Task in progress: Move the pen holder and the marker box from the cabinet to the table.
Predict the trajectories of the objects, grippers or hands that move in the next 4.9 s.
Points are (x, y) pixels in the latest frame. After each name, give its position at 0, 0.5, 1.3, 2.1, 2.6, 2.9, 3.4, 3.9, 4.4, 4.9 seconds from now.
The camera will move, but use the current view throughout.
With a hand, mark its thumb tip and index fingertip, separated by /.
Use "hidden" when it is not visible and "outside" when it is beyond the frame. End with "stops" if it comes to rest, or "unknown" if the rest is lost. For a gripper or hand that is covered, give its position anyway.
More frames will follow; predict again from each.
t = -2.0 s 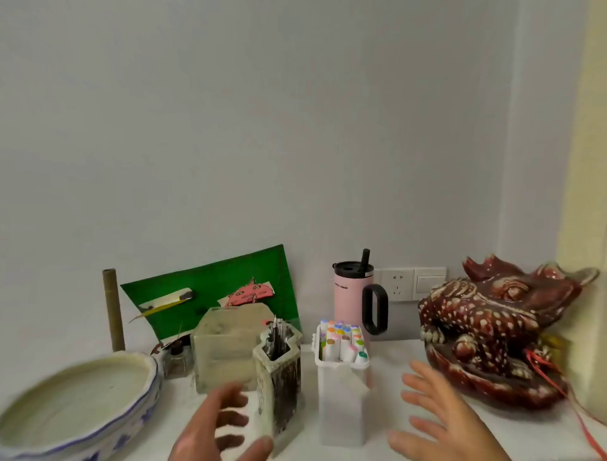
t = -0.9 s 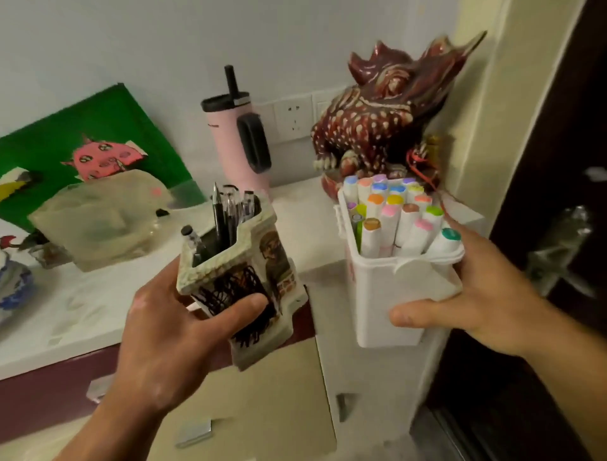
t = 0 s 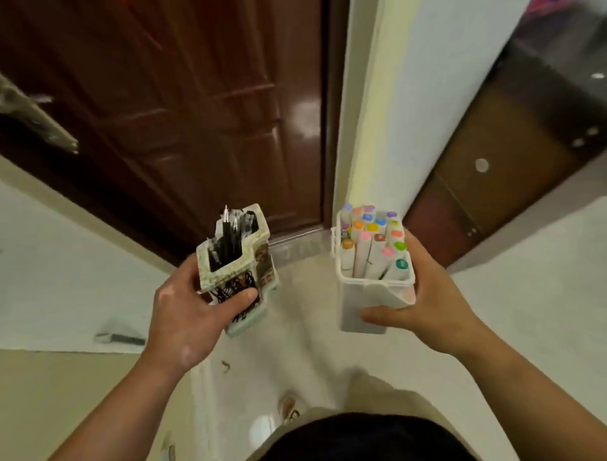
patterned ceramic pen holder: (239, 274) outside outside outside outside outside outside outside outside outside
white plastic marker box: (372, 280) outside outside outside outside outside outside outside outside outside
bunch of black pens: (230, 235) outside outside outside outside outside outside outside outside outside
bunch of colored markers: (373, 242) outside outside outside outside outside outside outside outside outside
left hand: (255, 299)/(229, 254) outside outside outside outside outside outside outside outside outside
right hand: (357, 308)/(376, 222) outside outside outside outside outside outside outside outside outside

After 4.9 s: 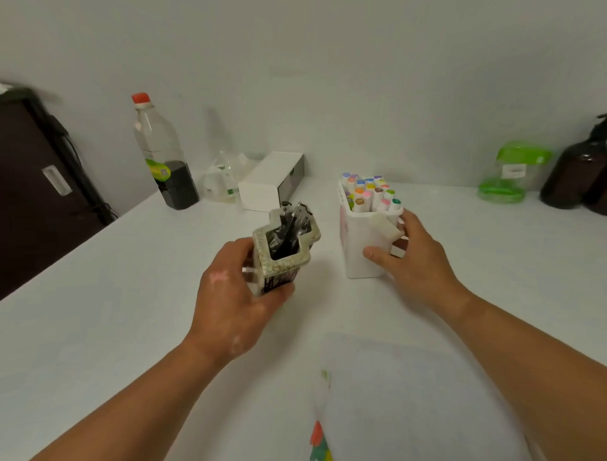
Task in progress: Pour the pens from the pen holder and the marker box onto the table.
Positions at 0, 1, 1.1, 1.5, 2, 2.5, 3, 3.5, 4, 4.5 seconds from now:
patterned ceramic pen holder: (283, 255) (211, 253) (198, 240) (224, 197) (220, 225) (219, 218) stops
white plastic marker box: (369, 235) (367, 235) (367, 235) (367, 235) (367, 235) (367, 235) (368, 232) (232, 250) (207, 315) (218, 306)
bunch of black pens: (289, 228) (263, 301) (267, 291) (262, 312) (264, 322) (293, 335) (293, 322) (298, 277) (302, 270) (302, 270)
bunch of colored markers: (370, 194) (370, 192) (370, 192) (370, 192) (370, 192) (370, 192) (371, 188) (228, 185) (243, 307) (263, 328)
left hand: (292, 284)/(272, 244) (210, 276)/(224, 256) (192, 259)/(212, 240) (223, 228)/(213, 195) (237, 231)/(209, 213) (324, 272)/(297, 226) (382, 240)/(366, 194) (247, 251)/(247, 196) (216, 361)/(238, 244) (212, 336)/(273, 252)
right hand: (364, 252)/(390, 208) (260, 323)/(286, 279) (275, 316)/(286, 294) (260, 326)/(288, 300) (255, 349)/(286, 300) (315, 381)/(336, 323) (297, 346)/(311, 313) (296, 296)/(313, 275) (256, 384)/(291, 269) (231, 374)/(285, 278)

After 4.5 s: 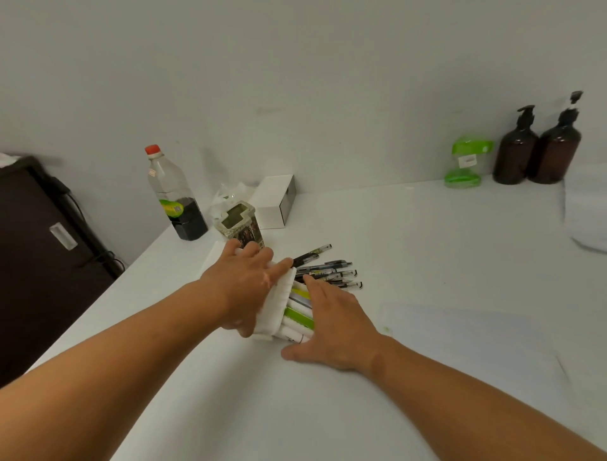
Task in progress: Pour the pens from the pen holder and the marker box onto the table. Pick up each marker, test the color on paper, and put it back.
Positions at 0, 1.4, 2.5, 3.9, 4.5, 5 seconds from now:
white plastic marker box: (261, 299) (221, 304) (177, 268) (199, 256) stops
bunch of colored markers: (297, 314) (316, 301) (294, 298) (339, 286) stops
white marker with brown tip: hidden hidden hidden (331, 332) (352, 315) (355, 318)
green marker: (299, 318) hidden hidden (397, 302) stops
white paper with color swatches: (474, 354) (474, 354) (474, 354) (539, 370) (508, 374) (473, 384)
left hand: (257, 328)/(294, 252) (224, 330)/(249, 257) (191, 268)/(161, 240) (334, 331)/(332, 290) (347, 320)/(338, 313) (352, 319)/(345, 315)
right hand: (280, 352)/(305, 273) (273, 327)/(274, 287) (264, 329)/(274, 287) (449, 373)/(430, 352) (450, 375)/(429, 352) (440, 417)/(414, 371)

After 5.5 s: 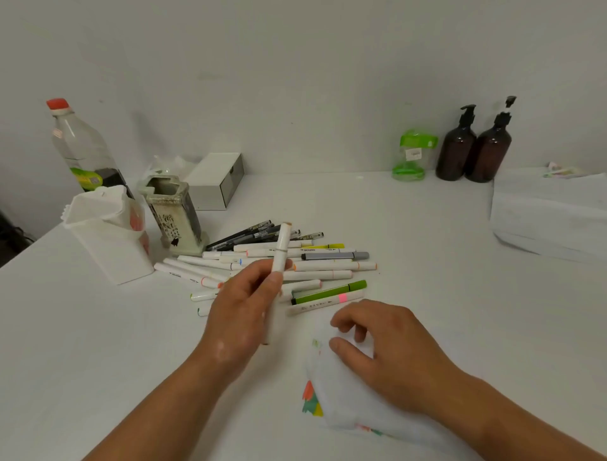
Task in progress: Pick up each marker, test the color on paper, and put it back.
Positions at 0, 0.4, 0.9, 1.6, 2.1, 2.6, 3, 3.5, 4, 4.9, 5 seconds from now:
white marker with brown tip: (276, 280) (342, 259) (365, 278) (411, 272) (370, 292) (362, 303) (365, 303) (391, 288) (405, 281) (374, 300) (373, 300)
white paper with color swatches: (389, 385) (392, 364) stops
left hand: (278, 271)/(292, 265) (321, 266)/(315, 252) (349, 294)/(353, 286) (363, 371)/(344, 317) (352, 361)/(336, 313) (350, 361)/(335, 312) (350, 362)/(334, 311) (348, 353)/(331, 306) (322, 303)/(313, 277) (337, 308)/(336, 291) (335, 302)/(336, 286)
right hand: (331, 342)/(330, 329) (368, 272)/(366, 261) (354, 279)/(358, 277) (375, 284)/(377, 288) (341, 309)/(344, 310) (336, 317)/(337, 319) (339, 315)/(340, 317) (359, 295)/(363, 298) (382, 281)/(383, 284) (357, 298)/(357, 295) (364, 295)/(358, 289)

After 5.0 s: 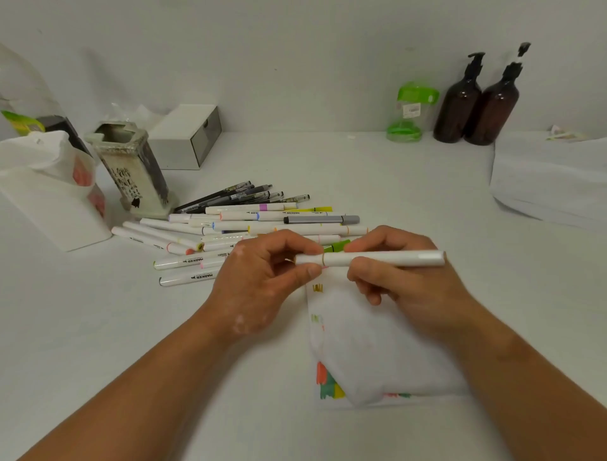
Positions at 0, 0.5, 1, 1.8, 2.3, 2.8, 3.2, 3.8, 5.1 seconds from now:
white marker with brown tip: (371, 259) (426, 230) (409, 214) (421, 223) stops
white marker with pink band: (316, 265) (316, 265) (316, 265) (331, 231) (347, 255) (357, 261) (410, 242) (363, 268) (381, 255)
left hand: (319, 267)/(321, 250) (297, 257)/(296, 244) (277, 244)/(280, 241) (260, 231)/(266, 225) (314, 270)/(322, 260) (335, 272)/(336, 285) (341, 308)/(324, 263) (336, 316)/(323, 274) (333, 317)/(320, 274)
right hand: (355, 259)/(347, 252) (417, 227)/(419, 216) (389, 214)/(390, 204) (347, 241)/(342, 237) (345, 259)/(346, 254) (330, 272)/(337, 269) (387, 241)/(383, 246) (334, 277)/(334, 281) (348, 262)/(350, 269)

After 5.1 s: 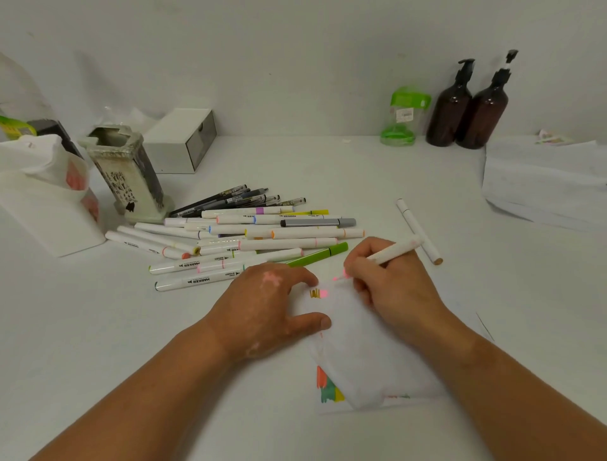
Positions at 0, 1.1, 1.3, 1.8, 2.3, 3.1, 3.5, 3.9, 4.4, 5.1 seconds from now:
white marker with pink band: (379, 258) (373, 251) (361, 254) (361, 249) (352, 277) (408, 243) (433, 228) stops
green marker: (317, 256) (317, 256) (317, 256) (317, 256) (317, 256) (317, 256) (294, 258) (345, 226) (347, 243) (371, 253)
left hand: (331, 320)/(318, 277) (301, 269)/(311, 266) (305, 269)/(314, 265) (308, 262)/(319, 259) (299, 271)/(307, 248) (287, 256)/(293, 249) (283, 261)/(288, 254) (293, 269)/(297, 261) (325, 270)/(334, 277) (330, 312)/(313, 270)
right hand: (346, 265)/(349, 272) (353, 253)/(352, 256) (346, 257)/(343, 258) (343, 250)/(344, 252) (359, 292)/(364, 289) (352, 239)/(348, 239) (320, 253)/(311, 255) (354, 246)/(347, 233) (323, 275)/(326, 263) (334, 276)/(333, 275)

